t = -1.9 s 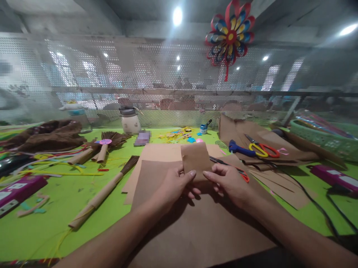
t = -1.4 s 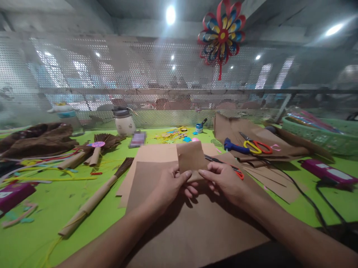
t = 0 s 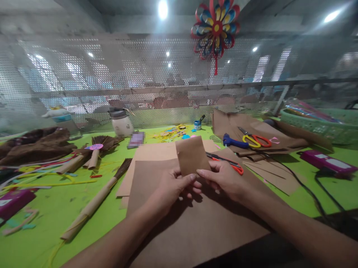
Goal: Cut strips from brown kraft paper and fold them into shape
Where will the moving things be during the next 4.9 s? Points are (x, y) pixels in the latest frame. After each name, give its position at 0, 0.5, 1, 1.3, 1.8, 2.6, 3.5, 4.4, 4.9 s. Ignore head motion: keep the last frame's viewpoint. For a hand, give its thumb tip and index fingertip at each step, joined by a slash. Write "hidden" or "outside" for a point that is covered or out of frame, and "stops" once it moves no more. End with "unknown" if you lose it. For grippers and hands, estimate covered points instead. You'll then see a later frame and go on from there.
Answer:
small folded kraft paper piece: (193, 157) (192, 158) (191, 156) (190, 156) (188, 154) (195, 178) (193, 189) (194, 220) (193, 179)
left hand: (199, 176)/(198, 177) (197, 179)/(200, 183) (199, 178)/(200, 184) (196, 178)/(200, 184) (192, 176)/(198, 178) (191, 172)/(197, 172) (190, 175)/(186, 179) (196, 197)/(197, 195) (186, 171)/(187, 166)
right hand: (199, 172)/(203, 179) (199, 176)/(201, 183) (199, 176)/(203, 183) (201, 173)/(206, 180) (203, 168)/(205, 182) (204, 163)/(203, 169) (200, 172)/(203, 176) (211, 203)/(198, 191) (206, 188)/(203, 184)

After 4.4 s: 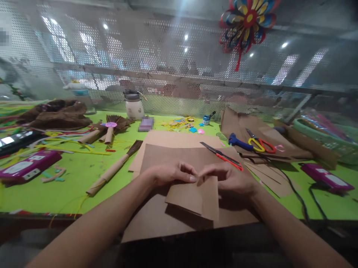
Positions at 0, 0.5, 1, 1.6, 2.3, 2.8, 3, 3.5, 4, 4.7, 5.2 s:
small folded kraft paper piece: (194, 197) (197, 166) (198, 153) (201, 147) (201, 146) (200, 146) (200, 146) (199, 147) (199, 147) (200, 149) (196, 151)
left hand: (199, 181)/(199, 180) (193, 159)/(193, 155) (191, 169)/(199, 159) (192, 165)/(198, 159) (195, 157)/(193, 162) (198, 155)/(191, 156) (196, 155)/(192, 159) (195, 154)/(189, 161) (195, 153)/(187, 160) (198, 154)/(188, 139) (200, 155)/(200, 150)
right hand: (211, 187)/(201, 176) (208, 175)/(205, 172) (211, 164)/(204, 158) (209, 165)/(208, 161) (209, 158)/(209, 163) (209, 155)/(210, 161) (209, 155)/(209, 162) (210, 153)/(208, 161) (210, 154)/(205, 149) (207, 156)/(204, 164) (203, 158)/(203, 167)

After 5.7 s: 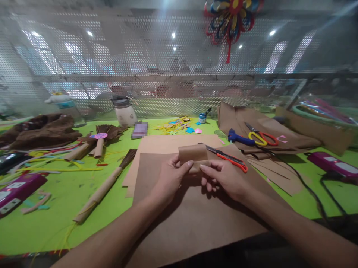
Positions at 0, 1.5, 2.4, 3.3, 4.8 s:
small folded kraft paper piece: (194, 158) (199, 157) (200, 155) (192, 161) (218, 206)
red utility knife: (229, 159) (229, 159) (229, 159) (229, 159) (265, 231)
left hand: (197, 163)/(195, 156) (205, 171)/(205, 184) (203, 173)/(207, 179) (192, 167)/(184, 145) (217, 206)/(221, 204)
right hand: (200, 167)/(203, 176) (203, 171)/(204, 177) (204, 167)/(207, 171) (219, 145)/(218, 149) (289, 236)/(262, 219)

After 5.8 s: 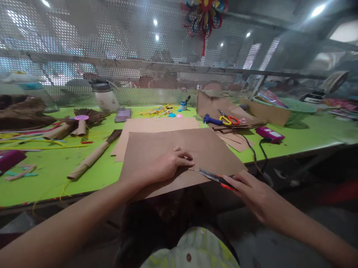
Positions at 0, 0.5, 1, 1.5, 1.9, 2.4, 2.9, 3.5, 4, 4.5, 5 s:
red utility knife: (219, 179) (216, 173) (216, 173) (217, 179) (218, 175) (217, 174) (219, 177) (219, 180) (216, 182) (214, 179) (211, 181)
left hand: (191, 167)/(196, 170) (185, 166)/(189, 168) (182, 166)/(187, 169) (182, 166)/(186, 170) (183, 169)/(188, 169) (184, 171)/(185, 176) (184, 172)/(185, 177) (183, 176)/(188, 177) (182, 176)/(188, 176) (171, 173)/(187, 175) (168, 174)/(185, 176)
right hand: (239, 192)/(222, 179) (229, 179)/(214, 170) (228, 180)/(213, 171) (237, 189)/(219, 177) (230, 181)/(214, 171) (230, 179)/(215, 170) (235, 187)/(219, 175) (236, 190)/(219, 177) (233, 192)/(216, 180) (228, 187)/(211, 177) (225, 188)/(210, 178)

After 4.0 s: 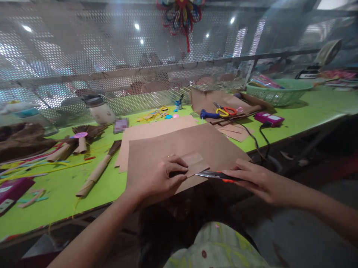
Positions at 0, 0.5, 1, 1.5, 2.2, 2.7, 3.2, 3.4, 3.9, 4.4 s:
small folded kraft paper piece: (196, 163) (196, 164) (195, 164) (194, 166) (193, 167) (192, 167) (192, 168) (192, 169) (189, 168) (191, 171)
red utility knife: (220, 176) (217, 174) (215, 176) (214, 180) (209, 179) (212, 181) (213, 203) (211, 141) (194, 135) (194, 135)
left hand: (187, 176)/(192, 175) (175, 174)/(191, 174) (172, 177)/(190, 175) (171, 179)/(190, 174) (177, 171)/(190, 174) (182, 169)/(190, 174) (175, 173)/(190, 175) (176, 176)/(189, 175) (187, 181)/(189, 174) (182, 172)/(187, 168)
right hand: (239, 183)/(220, 174) (233, 180)/(215, 172) (231, 181)/(214, 174) (232, 185)/(215, 176) (229, 184)/(212, 176) (234, 187)/(216, 177) (238, 204)/(218, 194) (223, 149)/(213, 142) (204, 161)/(196, 155) (204, 166)/(194, 160)

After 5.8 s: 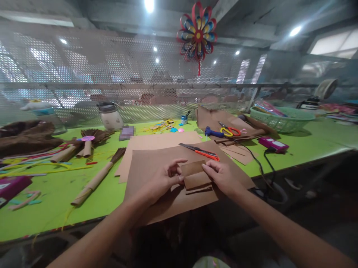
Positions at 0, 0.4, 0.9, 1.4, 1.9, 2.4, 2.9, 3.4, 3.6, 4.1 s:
kraft paper strip: (196, 173) (195, 172) (197, 169) (228, 147) (224, 147) (238, 150) (243, 158) (236, 149) (230, 148) hidden
left hand: (187, 179)/(187, 162) (185, 175)/(185, 160) (186, 171)/(185, 161) (189, 182)/(192, 170) (189, 181)/(191, 172) (190, 180)/(192, 173) (190, 179)/(192, 172) (190, 180)/(192, 173) (191, 180)/(193, 173) (190, 184)/(192, 169)
right hand: (203, 165)/(207, 174) (204, 164)/(210, 177) (207, 163)/(207, 169) (237, 148)/(238, 139) (227, 143)/(227, 147) (245, 149)/(239, 148) (249, 158)/(243, 157) (244, 157)/(241, 157) (238, 153)/(238, 155) (212, 173)/(207, 165)

